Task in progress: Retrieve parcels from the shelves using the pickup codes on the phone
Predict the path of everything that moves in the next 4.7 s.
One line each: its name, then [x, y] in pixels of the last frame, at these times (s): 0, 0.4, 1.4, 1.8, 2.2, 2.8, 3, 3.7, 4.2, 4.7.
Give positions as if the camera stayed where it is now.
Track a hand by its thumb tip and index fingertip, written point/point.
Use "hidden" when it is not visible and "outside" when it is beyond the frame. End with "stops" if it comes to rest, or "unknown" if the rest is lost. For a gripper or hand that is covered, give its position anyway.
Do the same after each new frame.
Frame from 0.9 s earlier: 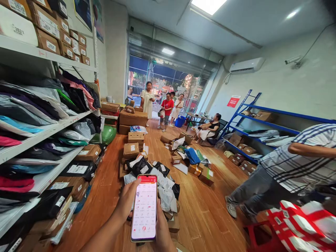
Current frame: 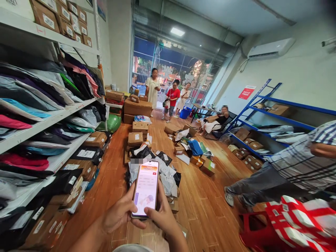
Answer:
smartphone in beige case: [146, 190] [146, 192] [148, 197] [148, 198] [149, 202] [146, 207] [146, 205] [144, 196] [144, 193] [143, 193]
left hand: [138, 208]/[142, 180] [142, 200]/[143, 179] [142, 210]/[145, 184] [146, 204]/[145, 184] [142, 213]/[145, 187] [139, 216]/[142, 190] [137, 221]/[138, 189] [137, 214]/[139, 182] [137, 208]/[138, 180] [141, 200]/[138, 179]
right hand: [146, 207]/[153, 175] [146, 210]/[154, 177] [162, 183]/[153, 182] [161, 184]/[154, 182] [154, 176]/[156, 176] [156, 181]/[155, 182] [158, 186]/[153, 179] [144, 218]/[150, 183] [147, 210]/[148, 180] [148, 208]/[148, 179]

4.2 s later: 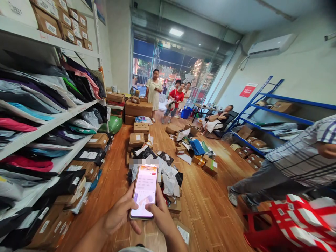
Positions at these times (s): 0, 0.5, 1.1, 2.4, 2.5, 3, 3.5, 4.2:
left hand: [138, 205]/[139, 178] [142, 198]/[139, 177] [136, 214]/[138, 182] [138, 201]/[137, 177] [139, 200]/[138, 177] [134, 210]/[136, 179] [134, 208]/[135, 179] [133, 206]/[136, 178]
right hand: [147, 207]/[149, 178] [148, 205]/[148, 178] [154, 182]/[148, 179] [144, 207]/[147, 177] [146, 207]/[147, 177] [153, 176]/[145, 182] [154, 180]/[147, 178] [155, 180]/[146, 181]

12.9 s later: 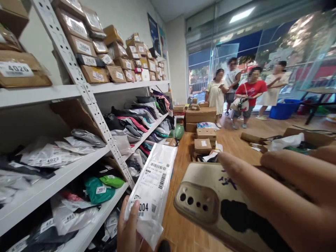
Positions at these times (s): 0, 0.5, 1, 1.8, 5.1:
smartphone in beige case: [231, 203] [228, 185] [226, 175] [211, 207] [198, 185]
white plastic mailer labeled 4004: [152, 189] [159, 167] [161, 169] [161, 171] hidden
left hand: [135, 202]/[130, 195] [150, 175]/[146, 171] [158, 182]/[149, 177] [158, 185]/[147, 179] unknown

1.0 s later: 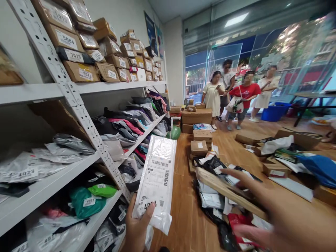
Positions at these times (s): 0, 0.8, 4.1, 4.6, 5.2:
smartphone in beige case: [231, 193] [211, 224] [198, 203] [198, 207] [199, 207]
right hand: [241, 227]/[229, 177] [222, 221]/[216, 207] [206, 221]/[201, 191] [205, 220]/[204, 196] [207, 221]/[203, 196]

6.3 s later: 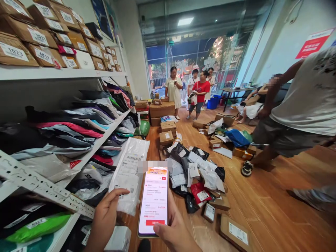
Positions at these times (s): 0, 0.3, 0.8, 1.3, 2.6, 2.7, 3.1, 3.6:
smartphone in beige case: [154, 200] [153, 205] [153, 208] [152, 211] [201, 221] [224, 221] outside outside
white plastic mailer labeled 4004: [129, 175] [153, 160] [161, 164] [165, 168] [173, 173] [176, 167] [242, 167] outside
left hand: [121, 191]/[124, 185] [139, 182]/[147, 182] [144, 183]/[149, 186] [140, 182]/[145, 187] [163, 188]/[163, 180] [170, 180]/[168, 173] [232, 176]/[227, 172] outside
right hand: [156, 227]/[158, 183] [162, 201]/[159, 184] [166, 199]/[159, 188] [167, 202]/[158, 189] [222, 217]/[197, 199] [261, 236]/[217, 209] outside/[319, 231] outside

